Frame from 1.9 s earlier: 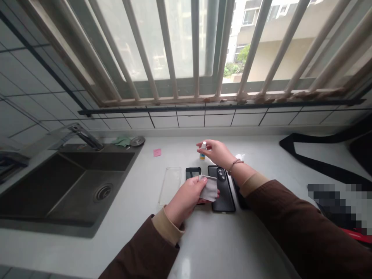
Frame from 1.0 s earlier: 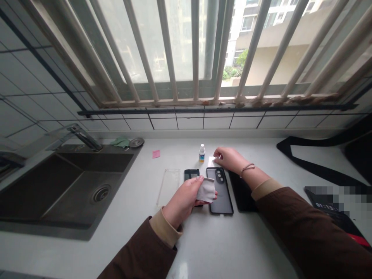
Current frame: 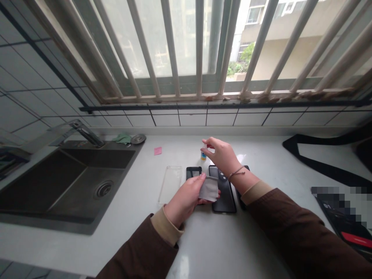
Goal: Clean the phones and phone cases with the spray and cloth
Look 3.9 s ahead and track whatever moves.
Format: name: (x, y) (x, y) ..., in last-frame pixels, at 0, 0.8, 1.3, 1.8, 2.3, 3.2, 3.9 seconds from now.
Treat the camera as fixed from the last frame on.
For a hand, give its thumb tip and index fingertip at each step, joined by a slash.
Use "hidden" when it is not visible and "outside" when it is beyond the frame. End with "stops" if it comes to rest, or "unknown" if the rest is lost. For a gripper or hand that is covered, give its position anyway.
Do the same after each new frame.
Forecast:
grey cleaning cloth: (209, 188) (207, 182) (214, 176) (217, 176) (218, 179) (211, 178) (206, 190)
clear phone case: (171, 184) (171, 184) (171, 184) (174, 184) (185, 190) (219, 207) (212, 203)
left hand: (207, 172)/(216, 182) (205, 168)/(212, 175) (201, 169)/(207, 167) (167, 173)/(163, 175) unknown
right hand: (203, 149)/(203, 147) (215, 145)/(211, 144) (220, 172)/(210, 173) (226, 170)/(214, 172) (227, 172)/(218, 175) (215, 183)/(209, 179) (213, 194)/(202, 192)

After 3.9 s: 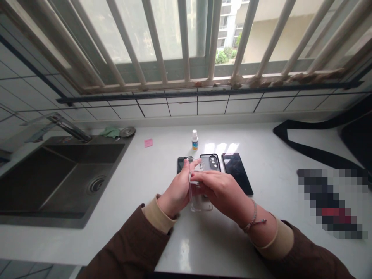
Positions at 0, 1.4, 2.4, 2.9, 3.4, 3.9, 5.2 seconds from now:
grey cleaning cloth: (194, 178) (188, 191) (194, 179) (201, 174) (203, 182) (198, 173) (218, 158)
clear phone case: (200, 191) (195, 181) (192, 178) (191, 176) (190, 175) (196, 179) (202, 203)
left hand: (188, 160)/(203, 160) (182, 156)/(198, 159) (179, 155)/(195, 158) (180, 154)/(196, 157) (180, 153)/(198, 157) (184, 154)/(201, 158) (206, 175)/(213, 190)
right hand: (200, 182)/(190, 180) (199, 192)/(190, 195) (202, 183)/(193, 184) (206, 173)/(199, 172) (210, 173)/(203, 173) (208, 177)/(198, 177) (226, 152)/(221, 152)

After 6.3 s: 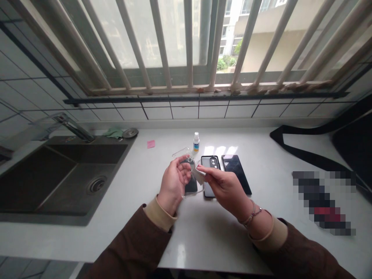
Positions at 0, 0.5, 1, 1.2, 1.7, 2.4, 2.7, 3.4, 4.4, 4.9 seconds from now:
grey cleaning cloth: (200, 175) (197, 175) (190, 193) (200, 180) (205, 168) (203, 165) (195, 172) (201, 172) (208, 171) (199, 169)
clear phone case: (188, 170) (176, 169) (165, 164) (176, 168) (200, 198) (195, 195) (198, 183) (183, 168) (185, 174) (203, 196)
left hand: (181, 160)/(188, 157) (164, 154)/(174, 149) (151, 157)/(160, 150) (158, 152)/(175, 151) (198, 163)/(220, 186) (201, 166)/(210, 180) (198, 164)/(202, 165) (180, 154)/(180, 155) (159, 152)/(180, 152) (190, 161)/(211, 168)
right hand: (206, 175)/(197, 168) (200, 173)/(194, 170) (194, 186)/(189, 189) (208, 173)/(202, 172) (211, 171)/(202, 166) (214, 174)/(201, 170) (208, 184)/(193, 182) (209, 174)/(199, 166) (214, 166)/(205, 164) (202, 183)/(190, 170)

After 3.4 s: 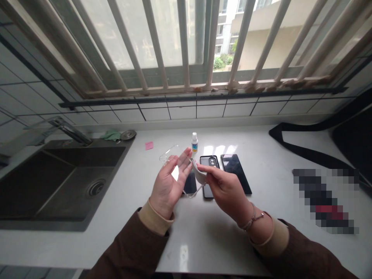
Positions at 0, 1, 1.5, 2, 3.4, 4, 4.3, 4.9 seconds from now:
grey cleaning cloth: (199, 174) (206, 172) (197, 170) (181, 200) (196, 193) (189, 215) (184, 224) (184, 240)
clear phone case: (180, 170) (183, 176) (202, 199) (185, 181) hidden (163, 173) (163, 172) (160, 175)
left hand: (177, 156)/(178, 157) (157, 154)/(178, 153) (189, 162)/(210, 169) (165, 152)/(184, 155) unknown
right hand: (207, 175)/(197, 167) (212, 167)/(204, 165) (201, 184)/(188, 172) (197, 218)/(178, 219) (203, 187)/(194, 186) (192, 210)/(183, 211) (196, 220)/(179, 225) (192, 234)/(179, 239)

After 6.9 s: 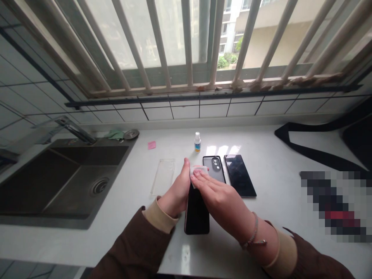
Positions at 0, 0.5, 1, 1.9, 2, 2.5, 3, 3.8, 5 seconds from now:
grey cleaning cloth: (198, 174) (184, 198) (188, 188) (202, 170) (198, 173) (185, 188) (193, 179) (207, 169) (203, 176)
black phone with silver edge: (197, 203) (187, 181) (193, 174) (197, 184) (193, 182) (186, 175) (189, 175) (200, 206) (189, 176)
left hand: (188, 160)/(209, 169) (175, 155)/(191, 161) (179, 158)/(198, 164) (185, 159)/(203, 159) (181, 159)/(199, 158) (169, 159)/(186, 159) (174, 158)/(192, 158) (201, 167)/(220, 193) (173, 156)/(195, 159)
right hand: (203, 189)/(190, 179) (190, 217)/(179, 212) (191, 207)/(182, 197) (201, 185)/(193, 173) (199, 188)/(190, 177) (194, 207)/(182, 202) (203, 189)/(190, 183) (209, 173)/(202, 170) (203, 177)/(196, 172)

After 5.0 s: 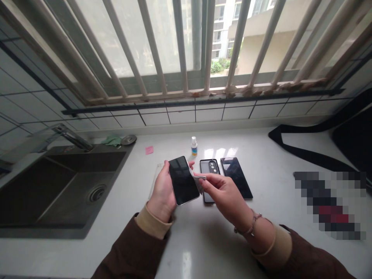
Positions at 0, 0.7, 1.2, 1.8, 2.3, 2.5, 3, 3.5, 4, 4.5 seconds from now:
grey cleaning cloth: (199, 180) (200, 185) (196, 190) (216, 168) (209, 165) (203, 166) (195, 169) (189, 187) (182, 188) (181, 190)
black phone with silver edge: (184, 181) (176, 174) (176, 171) (185, 173) (200, 197) (198, 198) (196, 190) (190, 173) (180, 173) (178, 175)
left hand: (170, 161)/(191, 163) (177, 168)/(175, 158) (191, 167)/(178, 157) (191, 163)/(193, 162) (209, 183)/(214, 207) (209, 182)/(214, 204) (189, 166)/(210, 174) (190, 163)/(199, 169) (171, 158)/(185, 167) (165, 160)/(182, 166)
right hand: (199, 181)/(192, 176) (199, 176)/(195, 176) (196, 182)/(198, 187) (220, 162)/(215, 161) (215, 173)/(208, 164) (213, 177)/(202, 168) (203, 189)/(189, 185) (199, 195)/(185, 196) (197, 206)/(182, 207) (199, 203)/(185, 202)

